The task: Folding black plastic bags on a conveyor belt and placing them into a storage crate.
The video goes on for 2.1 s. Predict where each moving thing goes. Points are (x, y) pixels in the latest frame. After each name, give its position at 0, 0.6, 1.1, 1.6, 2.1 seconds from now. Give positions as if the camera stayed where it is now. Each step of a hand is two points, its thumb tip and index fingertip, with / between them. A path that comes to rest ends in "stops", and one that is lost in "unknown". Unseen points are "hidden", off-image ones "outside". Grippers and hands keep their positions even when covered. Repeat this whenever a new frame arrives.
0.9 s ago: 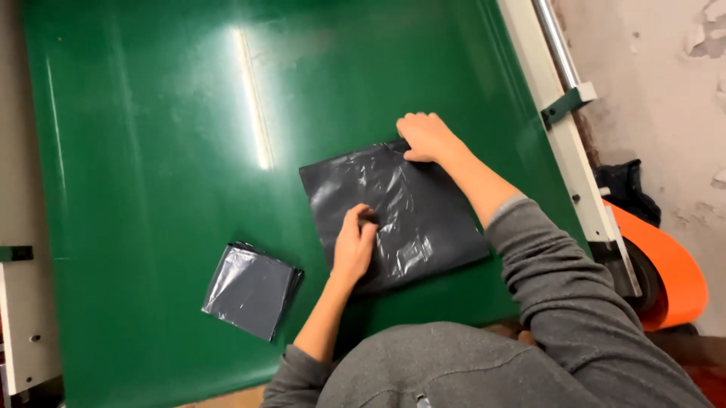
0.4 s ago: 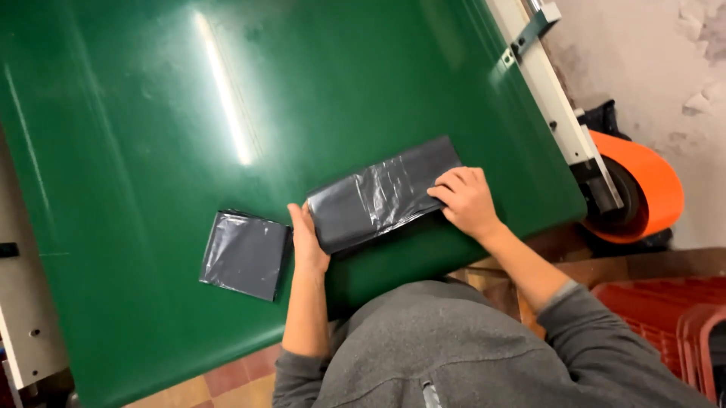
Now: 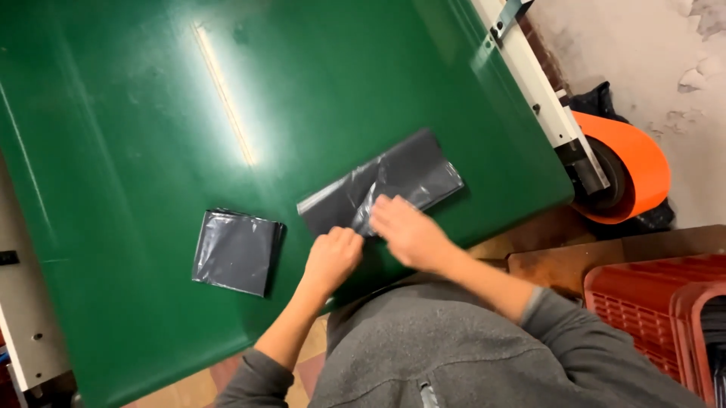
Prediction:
black plastic bag: (381, 185) (416, 192) (297, 235) (256, 244) (314, 258)
left hand: (359, 250)/(357, 241) (389, 179)/(371, 176) (259, 246)/(246, 242) (237, 236)/(214, 226) (302, 237)/(292, 220)
right hand: (394, 239)/(377, 218) (434, 209)/(426, 201) (326, 243)/(330, 214) (272, 253)/(283, 212) (333, 272)/(351, 233)

